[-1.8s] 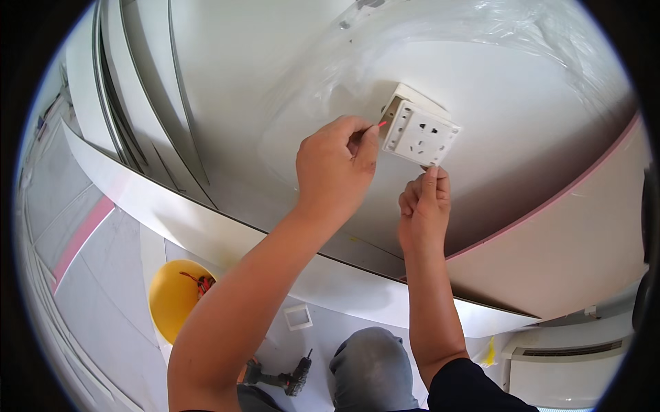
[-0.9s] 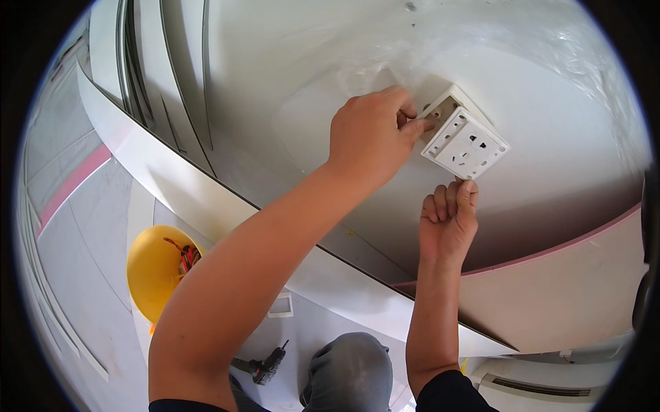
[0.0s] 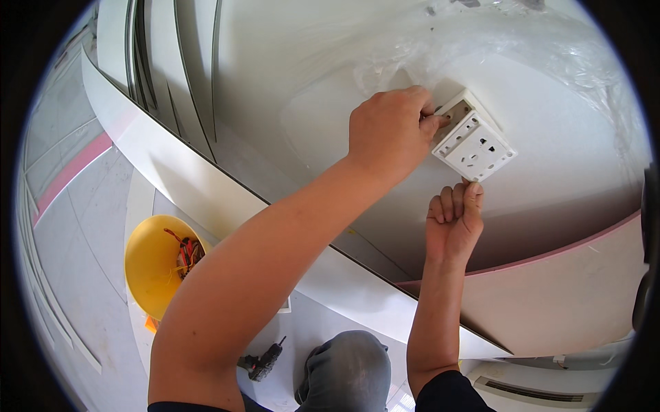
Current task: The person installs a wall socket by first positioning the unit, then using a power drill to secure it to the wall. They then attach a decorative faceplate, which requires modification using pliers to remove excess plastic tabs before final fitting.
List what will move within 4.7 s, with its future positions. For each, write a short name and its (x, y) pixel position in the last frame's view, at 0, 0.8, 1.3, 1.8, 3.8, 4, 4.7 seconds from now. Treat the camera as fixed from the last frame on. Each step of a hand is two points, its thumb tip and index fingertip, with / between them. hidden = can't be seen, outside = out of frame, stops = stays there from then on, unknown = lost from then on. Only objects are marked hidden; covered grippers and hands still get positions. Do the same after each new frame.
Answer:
white wall socket: (475, 149) (472, 143) (462, 150) stops
left hand: (434, 119)/(421, 121) (305, 265)/(294, 266) (106, 331)/(110, 335) (178, 341)/(177, 341) (200, 325)/(192, 315) (193, 322)/(185, 314) (194, 332)/(188, 325)
right hand: (476, 182)/(467, 183) (471, 179)/(458, 170) (242, 342)/(230, 340) (246, 325)/(242, 323) (256, 319)/(261, 314) stops

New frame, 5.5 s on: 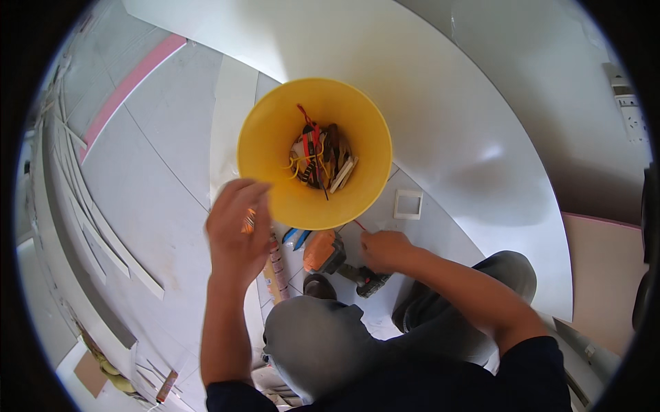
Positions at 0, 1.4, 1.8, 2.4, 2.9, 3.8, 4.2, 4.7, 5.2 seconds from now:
dark twist drill bit: hidden hidden hidden hidden (314, 174) (370, 114) (399, 119) (416, 125) hidden
black screw: hidden hidden hidden hidden hidden (405, 122) (433, 130) (438, 142) (432, 137)
left hand: (267, 198)/(270, 187) (282, 179)/(282, 173) (279, 176)/(282, 170) (285, 177)/(287, 173) (314, 178)/(309, 178) (359, 140)/(361, 127) (373, 134)/(383, 125) (389, 136)/(385, 120) (335, 145)/(324, 132)
right hand: (364, 252)/(369, 245) (357, 299)/(356, 287) (356, 296)/(357, 283) (354, 297)/(359, 282) (360, 220)/(365, 213) (417, 120)/(409, 143) (437, 127)/(437, 148) (446, 137)/(445, 142) (437, 124)/(440, 156)

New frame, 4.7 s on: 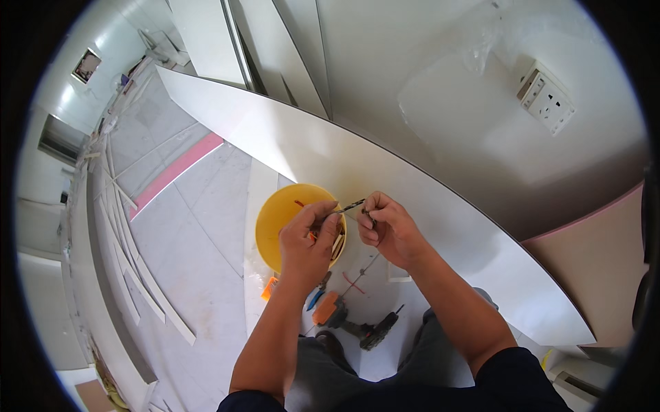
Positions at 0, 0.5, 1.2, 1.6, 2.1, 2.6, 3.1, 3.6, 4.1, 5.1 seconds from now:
gray and orange cordless drill: (357, 327) (357, 327) (357, 327) (357, 327) (357, 327) (357, 327) (352, 327) (345, 329) (362, 288) (472, 193)
black screw: (366, 213) (367, 211) hidden hidden (363, 214) (367, 207) (379, 239) (433, 232) (523, 142) (521, 108)
left hand: (333, 215)/(332, 207) (310, 224)/(305, 217) (359, 230)/(356, 226) (353, 228)/(349, 224) (355, 228)/(352, 224) (268, 216)/(262, 203) (344, 339)/(353, 328) (348, 340)/(364, 327) (359, 289)/(351, 293) (472, 207)/(460, 198)
right hand: (371, 209)/(372, 212) (370, 202)/(376, 222) (365, 213)/(366, 229) (362, 211)/(359, 224) (361, 216)/(362, 228) (366, 208)/(365, 220) (385, 239)/(384, 253) (443, 230)/(432, 246) (529, 139)/(522, 148) (522, 112)/(511, 110)

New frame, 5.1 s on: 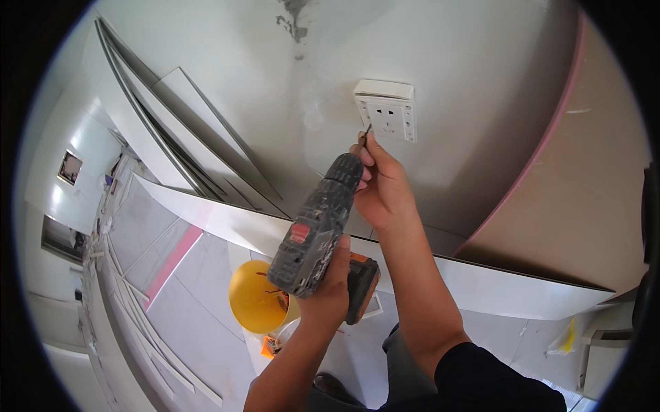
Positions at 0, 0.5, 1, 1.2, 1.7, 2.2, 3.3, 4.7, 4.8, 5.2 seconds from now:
white wall socket: (387, 117) (387, 117) (387, 117) (386, 124) (380, 141) (380, 142) (381, 138) (390, 141) (390, 143) (383, 145)
gray and orange cordless drill: (322, 237) (336, 225) (347, 229) (343, 229) (340, 241) (336, 246) (333, 241) (341, 250) (342, 249) (336, 248)
black screw: (368, 130) (370, 123) (371, 137) (367, 139) (361, 157) hidden hidden (376, 165) (375, 166) (367, 168)
left hand: (345, 244)/(338, 238) (365, 242)/(352, 221) (369, 242)/(370, 236) (364, 235)/(372, 238) (360, 256)/(360, 254) (356, 268)/(362, 268) (345, 259)/(346, 254) (358, 266)/(357, 260) (357, 264)/(356, 259) (349, 264)/(349, 258)
right hand: (371, 132)/(358, 139) (376, 128)/(360, 129) (439, 128)/(382, 138) (428, 131)/(359, 139) (410, 139)/(358, 149) (413, 143)/(358, 155) (420, 142)/(359, 150) (434, 139)/(362, 153) (438, 143)/(360, 154) (434, 146)/(354, 155)

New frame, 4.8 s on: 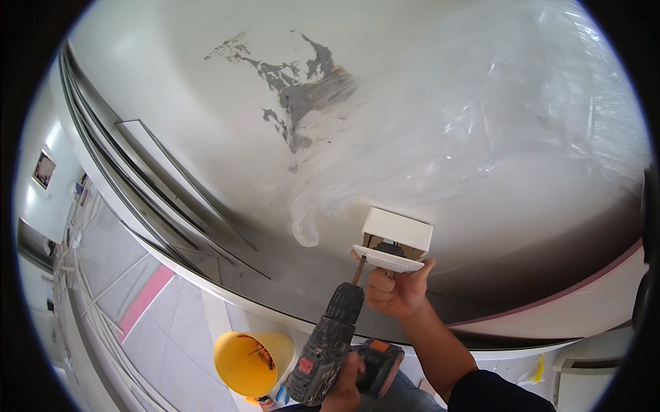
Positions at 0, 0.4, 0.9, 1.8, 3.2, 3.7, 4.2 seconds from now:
white wall socket: (388, 260) (380, 260) (382, 259) (387, 260) (395, 245) (397, 248) (401, 250)
gray and orange cordless drill: (332, 350) (326, 351) (324, 349) (323, 351) (334, 337) stops
left hand: (345, 358)/(344, 353) (338, 357)/(336, 351) (335, 356)/(334, 350) (333, 357)/(334, 356) (354, 343)/(351, 341) stops

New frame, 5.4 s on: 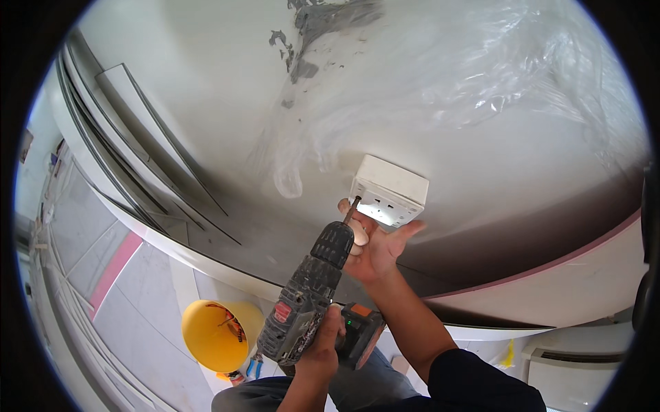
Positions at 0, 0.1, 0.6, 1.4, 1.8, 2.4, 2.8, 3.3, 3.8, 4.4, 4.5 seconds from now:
white wall socket: (386, 205) (386, 205) (386, 203) (385, 210) (384, 170) stops
gray and orange cordless drill: (312, 299) (313, 299) (311, 296) (312, 297) (298, 304) (292, 311) (302, 304) (302, 308) stops
black screw: (358, 199) (358, 199) (359, 196) (358, 204) (370, 165) stops
silver screw: hidden hidden hidden hidden hidden (358, 249) (377, 235) (369, 220) (385, 221) (368, 232) (367, 233)
left hand: (331, 309)/(328, 308) (331, 309)/(328, 308) (330, 305)/(333, 308) (331, 306)/(330, 308) (318, 310)/(316, 311) (312, 322)/(311, 321) (316, 315)/(316, 312) (322, 320)/(317, 309) (322, 323)/(316, 308) (325, 325)/(324, 315) (326, 325)/(325, 315)
right hand: (430, 225)/(341, 209) (431, 225)/(341, 208) (430, 221)/(337, 205) (430, 222)/(342, 210) (417, 208)/(330, 201) (358, 236)/(353, 231) (380, 228)/(374, 221) (373, 216)/(370, 208) (383, 218)/(379, 223) (380, 221)/(364, 229) (380, 221)/(364, 230)

